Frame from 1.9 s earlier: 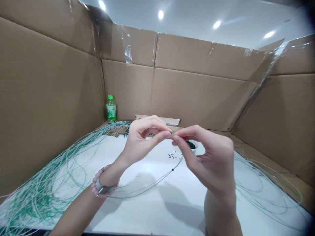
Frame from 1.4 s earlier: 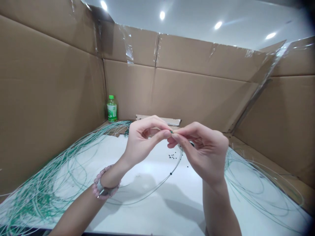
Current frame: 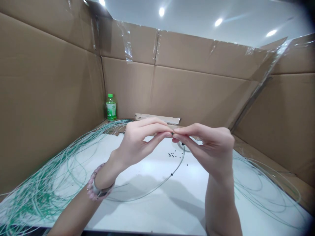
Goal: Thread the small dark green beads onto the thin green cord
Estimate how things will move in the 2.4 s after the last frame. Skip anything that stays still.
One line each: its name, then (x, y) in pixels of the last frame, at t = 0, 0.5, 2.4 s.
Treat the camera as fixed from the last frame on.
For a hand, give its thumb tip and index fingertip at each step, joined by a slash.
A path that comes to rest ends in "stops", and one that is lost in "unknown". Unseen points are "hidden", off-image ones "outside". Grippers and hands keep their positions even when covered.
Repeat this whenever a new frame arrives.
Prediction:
right hand: (178, 136)/(176, 137) (176, 139)/(176, 140) (179, 128)/(180, 131)

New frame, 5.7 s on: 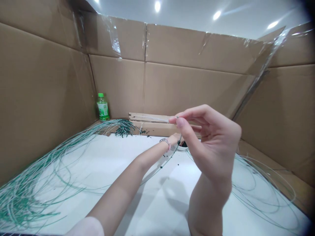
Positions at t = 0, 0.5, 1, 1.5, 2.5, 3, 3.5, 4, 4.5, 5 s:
thin pale green cord: (156, 172) (156, 172) (155, 168) (140, 180) (140, 174) (137, 177) (139, 176) (138, 176) (139, 176) (141, 177)
small dark green bead: hidden hidden (174, 121) (153, 127) (153, 123) (152, 122) (153, 122) (154, 123) (157, 124) (158, 126)
right hand: (179, 121)/(178, 122) (180, 120)/(179, 121) (183, 114)/(182, 116) (156, 133)/(156, 134) (158, 128)/(156, 128) (155, 127)/(153, 127) (155, 127)/(151, 126) (158, 130)/(155, 130) (159, 132)/(156, 132) (161, 133)/(158, 133)

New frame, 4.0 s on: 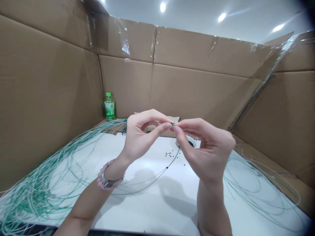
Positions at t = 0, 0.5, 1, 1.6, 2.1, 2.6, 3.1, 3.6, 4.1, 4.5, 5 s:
thin pale green cord: (161, 174) (161, 173) (163, 175) (161, 174) (161, 175) (165, 177) (168, 175) (167, 171) (161, 175) stops
small dark green bead: (173, 125) (175, 126) (176, 127) (173, 127) (177, 143) hidden hidden hidden hidden hidden hidden
left hand: (174, 126)/(173, 126) (175, 129)/(175, 128) (176, 130)/(177, 129) (172, 128)/(174, 130) (171, 125)/(170, 130) (169, 129)/(170, 131) (167, 156)/(163, 154) (174, 140)/(170, 143) (173, 120)/(174, 123) (173, 121)/(174, 124) (172, 124)/(175, 125)
right hand: (176, 132)/(176, 131) (177, 133)/(176, 133) (179, 134)/(178, 134) (177, 130)/(176, 131) (177, 140)/(176, 141) (178, 127)/(179, 128) (186, 125)/(191, 131) (187, 120)/(188, 124) (176, 129)/(177, 131) (175, 132)/(175, 133) (175, 133)/(175, 133)

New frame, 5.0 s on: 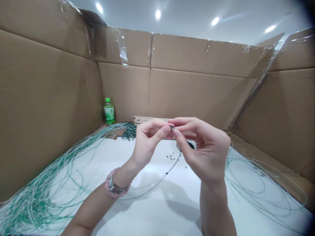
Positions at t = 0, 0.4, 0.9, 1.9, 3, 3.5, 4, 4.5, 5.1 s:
right hand: (173, 135)/(173, 136) (174, 135)/(173, 136) (174, 135)/(172, 136) (172, 127)/(171, 128) (174, 129)/(172, 133) (176, 130)/(173, 135) (176, 130)/(174, 135) (176, 130)/(173, 134) (175, 133)/(172, 133)

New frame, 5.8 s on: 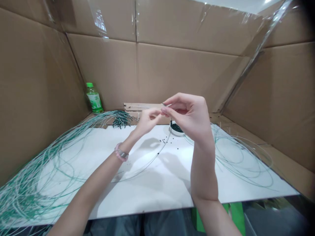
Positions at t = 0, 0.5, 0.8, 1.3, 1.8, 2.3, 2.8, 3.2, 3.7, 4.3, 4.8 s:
thin pale green cord: (153, 161) (154, 162) (154, 161) (152, 162) (151, 156) (147, 161) (147, 163) (146, 154) (145, 170) (144, 163) (146, 166)
left hand: (163, 116)/(163, 119) (163, 141)/(160, 141) (163, 142)/(160, 142) (164, 141)/(161, 141) (157, 104)/(159, 108) (156, 101)/(156, 102) (159, 104)/(157, 105) (158, 105)/(159, 106) (157, 105)/(158, 106) (156, 104)/(156, 109) (159, 110)/(159, 108)
right hand: (164, 109)/(164, 109) (165, 109)/(167, 114) (166, 106)/(168, 110) (166, 107)/(168, 110) (168, 104)/(168, 106) (160, 111)/(160, 110) (161, 114)/(159, 112) (163, 110)/(160, 113) (157, 112)/(160, 114) (164, 111)/(159, 112) (165, 109)/(161, 113)

